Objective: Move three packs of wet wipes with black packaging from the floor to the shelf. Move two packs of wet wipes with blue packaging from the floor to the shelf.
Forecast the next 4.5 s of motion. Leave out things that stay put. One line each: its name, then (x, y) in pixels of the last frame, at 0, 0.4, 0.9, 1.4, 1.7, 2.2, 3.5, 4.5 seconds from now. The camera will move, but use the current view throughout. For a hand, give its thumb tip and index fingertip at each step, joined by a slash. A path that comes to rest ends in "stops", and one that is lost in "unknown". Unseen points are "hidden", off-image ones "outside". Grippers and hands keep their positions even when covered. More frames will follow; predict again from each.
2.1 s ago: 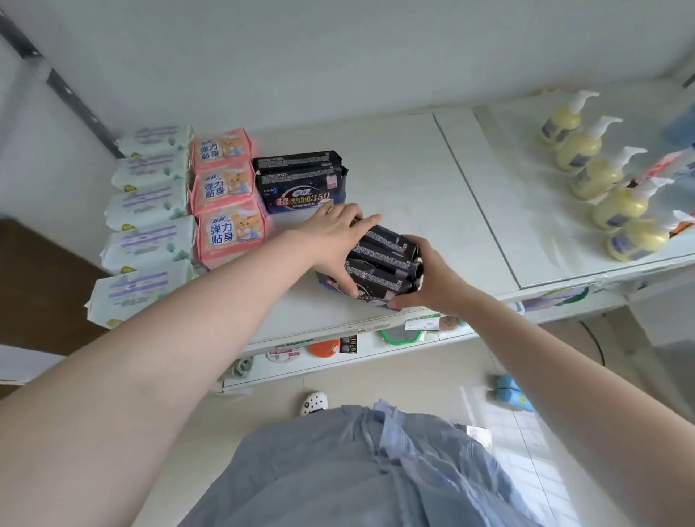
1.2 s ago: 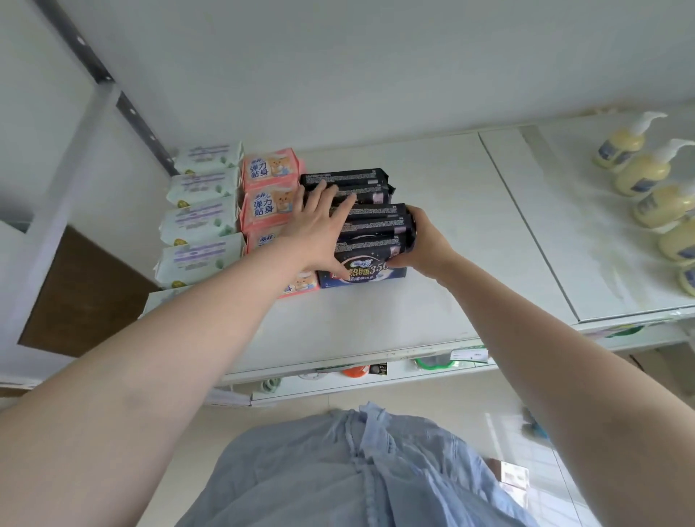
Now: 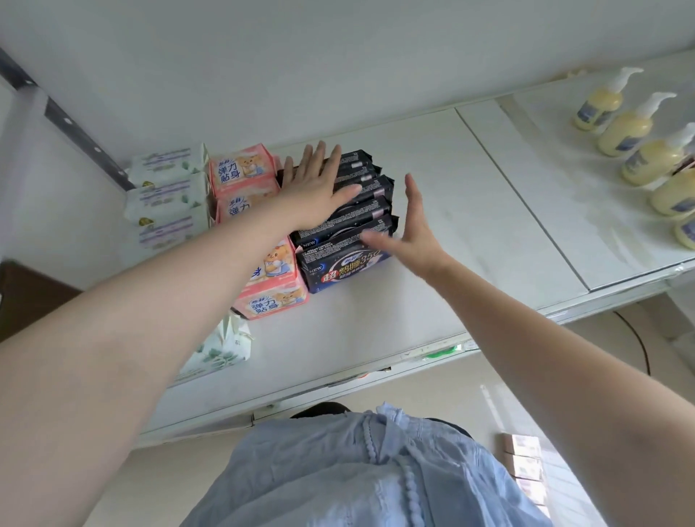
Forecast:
bunch of three black wipe packs: (344, 239) (356, 233) (358, 230) (342, 233) (342, 229) (344, 233) hidden hidden
left hand: (358, 185)/(336, 145) (380, 254)/(350, 181) (375, 246)/(359, 180) (338, 151)/(330, 150) (345, 169)/(329, 162) (348, 171)/(336, 145) outside outside
right hand: (359, 233)/(407, 183) (372, 163)/(367, 156) (375, 173)/(378, 163) (327, 277)/(397, 209) (328, 267)/(400, 207) (330, 256)/(403, 201) outside outside

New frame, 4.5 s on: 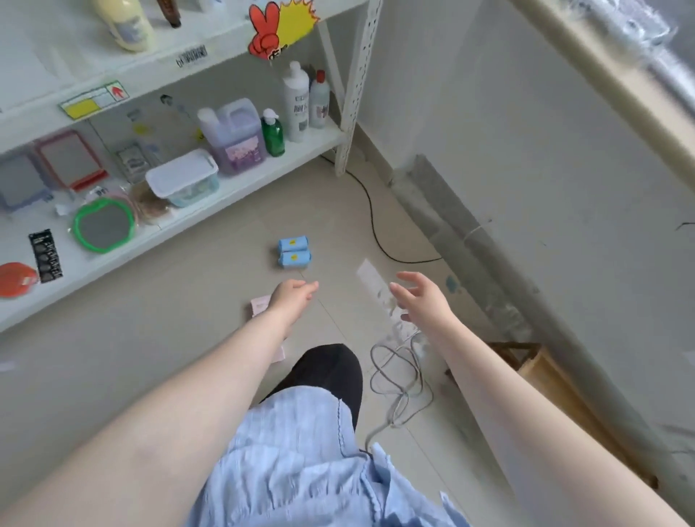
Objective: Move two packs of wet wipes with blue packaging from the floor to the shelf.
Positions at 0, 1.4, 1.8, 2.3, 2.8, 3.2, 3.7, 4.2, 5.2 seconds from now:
blue wipe pack: (294, 259) (295, 258) (294, 245) (293, 200) (293, 224) (117, 281) outside outside outside
blue wipe pack: (293, 244) (292, 242) (294, 228) (301, 170) (307, 183) (96, 240) outside outside outside
left hand: (316, 283)/(314, 289) (294, 255)/(280, 263) (294, 245)/(288, 244) (294, 197)/(282, 196) (289, 218)/(276, 215) (111, 274)/(113, 265) outside outside outside
right hand: (390, 283)/(397, 275) (296, 241)/(299, 234) (297, 231)/(299, 231) (308, 178)/(313, 181) (315, 191)/(320, 193) (123, 234)/(138, 225) outside outside outside

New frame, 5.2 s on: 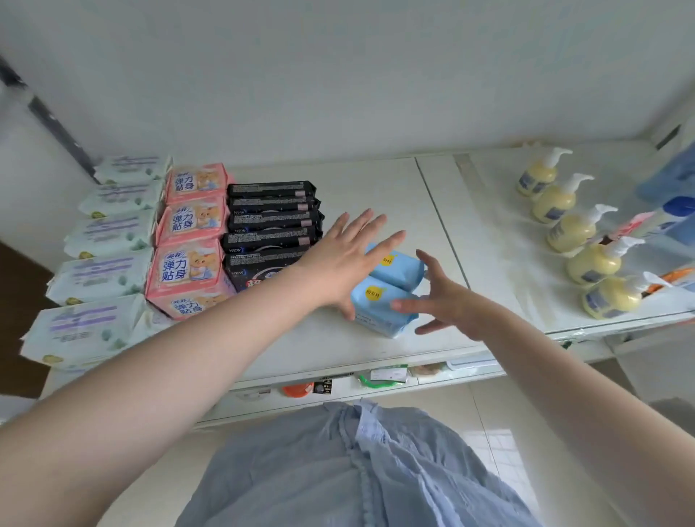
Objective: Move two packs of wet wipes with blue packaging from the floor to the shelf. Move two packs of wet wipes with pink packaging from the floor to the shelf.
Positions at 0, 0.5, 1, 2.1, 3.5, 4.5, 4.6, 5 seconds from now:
blue wipe pack: (383, 304) (389, 281) (377, 240) (360, 231) (355, 235) stops
blue wipe pack: (395, 266) (399, 246) (380, 208) (360, 199) (352, 199) stops
left hand: (353, 314)/(398, 229) (371, 301)/(396, 221) (364, 266)/(373, 186) (359, 246)/(351, 182) outside/(398, 495) outside outside outside
right hand: (389, 303)/(416, 252) (396, 287)/(407, 230) (384, 260)/(391, 200) (364, 262)/(380, 201) outside outside outside outside

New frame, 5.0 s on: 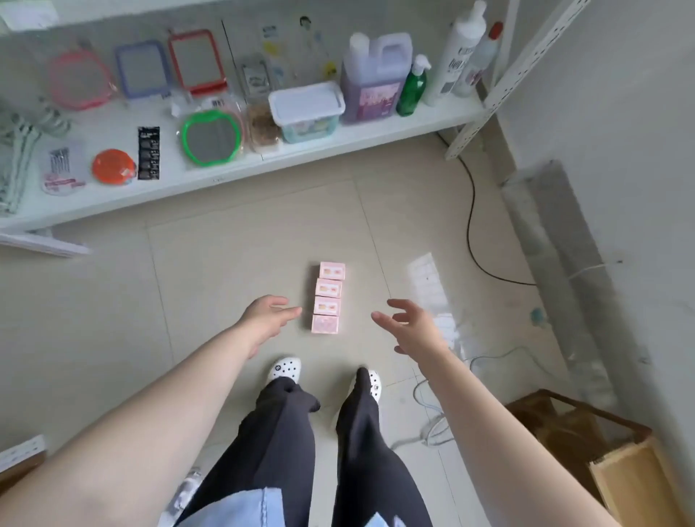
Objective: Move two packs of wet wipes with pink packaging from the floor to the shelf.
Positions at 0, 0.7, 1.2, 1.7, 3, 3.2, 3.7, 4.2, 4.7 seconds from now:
small pink wipe pack: (326, 306) (328, 305) (333, 312) (326, 253) outside outside outside hidden hidden
small pink wipe pack: (325, 324) (325, 324) (331, 334) (333, 289) outside outside outside outside outside
left hand: (301, 312)/(290, 303) (327, 304)/(314, 300) (328, 317)/(324, 315) (316, 263)/(298, 246) outside outside outside outside outside
right hand: (372, 312)/(385, 302) (328, 321)/(341, 320) (338, 333)/(341, 330) (349, 289)/(346, 280) outside outside outside outside outside

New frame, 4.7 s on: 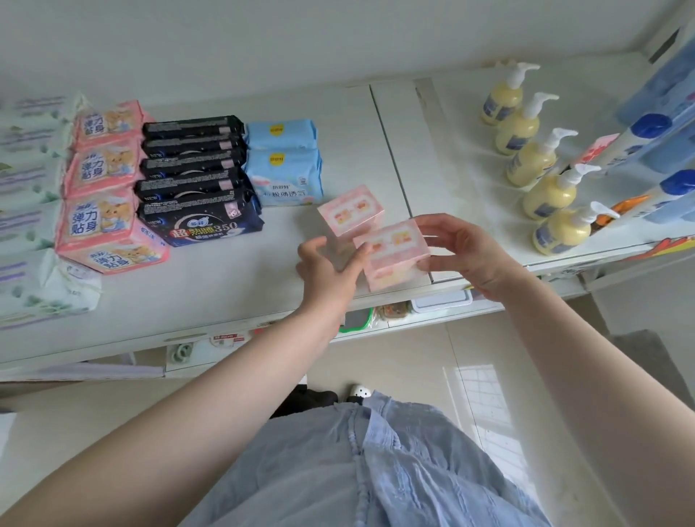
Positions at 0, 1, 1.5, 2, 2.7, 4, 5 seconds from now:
small pink wipe pack: (351, 212) (355, 200) (351, 149) (339, 134) stops
small pink wipe pack: (392, 253) (371, 240) (359, 185) (345, 167) stops
left hand: (368, 244)/(329, 239) (376, 254)/(358, 268) (355, 188)/(344, 206) (345, 178)/(342, 188) (368, 218)/(364, 221) outside/(483, 508) (426, 421)/(424, 412)
right hand: (419, 270)/(411, 229) (365, 194)/(382, 185) (363, 149)/(366, 166) (349, 141)/(355, 149) (399, 209)/(400, 215) outside (427, 437)/(432, 432)

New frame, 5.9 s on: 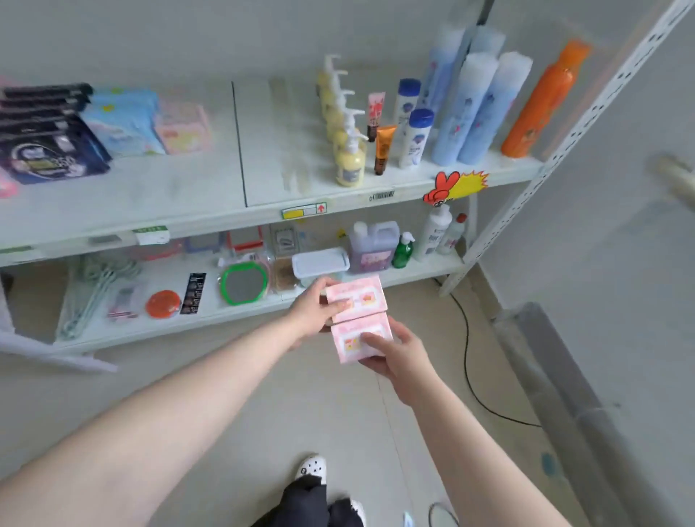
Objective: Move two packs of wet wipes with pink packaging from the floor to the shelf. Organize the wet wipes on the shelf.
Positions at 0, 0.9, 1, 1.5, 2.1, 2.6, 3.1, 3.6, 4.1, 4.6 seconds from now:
small pink wipe pack: (356, 298) (165, 160) (162, 152) (184, 144) (184, 139) (178, 136) (179, 130) (176, 122) stops
small pink wipe pack: (362, 337) (172, 197) (165, 186) (186, 166) (192, 167) (188, 165) (188, 157) (183, 148) (180, 146) (176, 147)
left hand: (348, 303)/(344, 289) (147, 163)/(148, 181) (144, 154)/(144, 169) (167, 137)/(170, 154) (169, 159)/(160, 169) (188, 167)/(189, 179) (187, 161)/(190, 169) (180, 148)/(185, 158) (176, 148)/(181, 154) (119, 126)/(128, 158)
right hand: (361, 339)/(367, 320) (172, 198)/(182, 197) (164, 185)/(175, 187) (186, 158)/(199, 173) (192, 143)/(222, 147) (189, 130)/(210, 140) (188, 130)/(208, 116) (191, 92)/(215, 85) (187, 92)/(193, 80) (144, 62)/(160, 48)

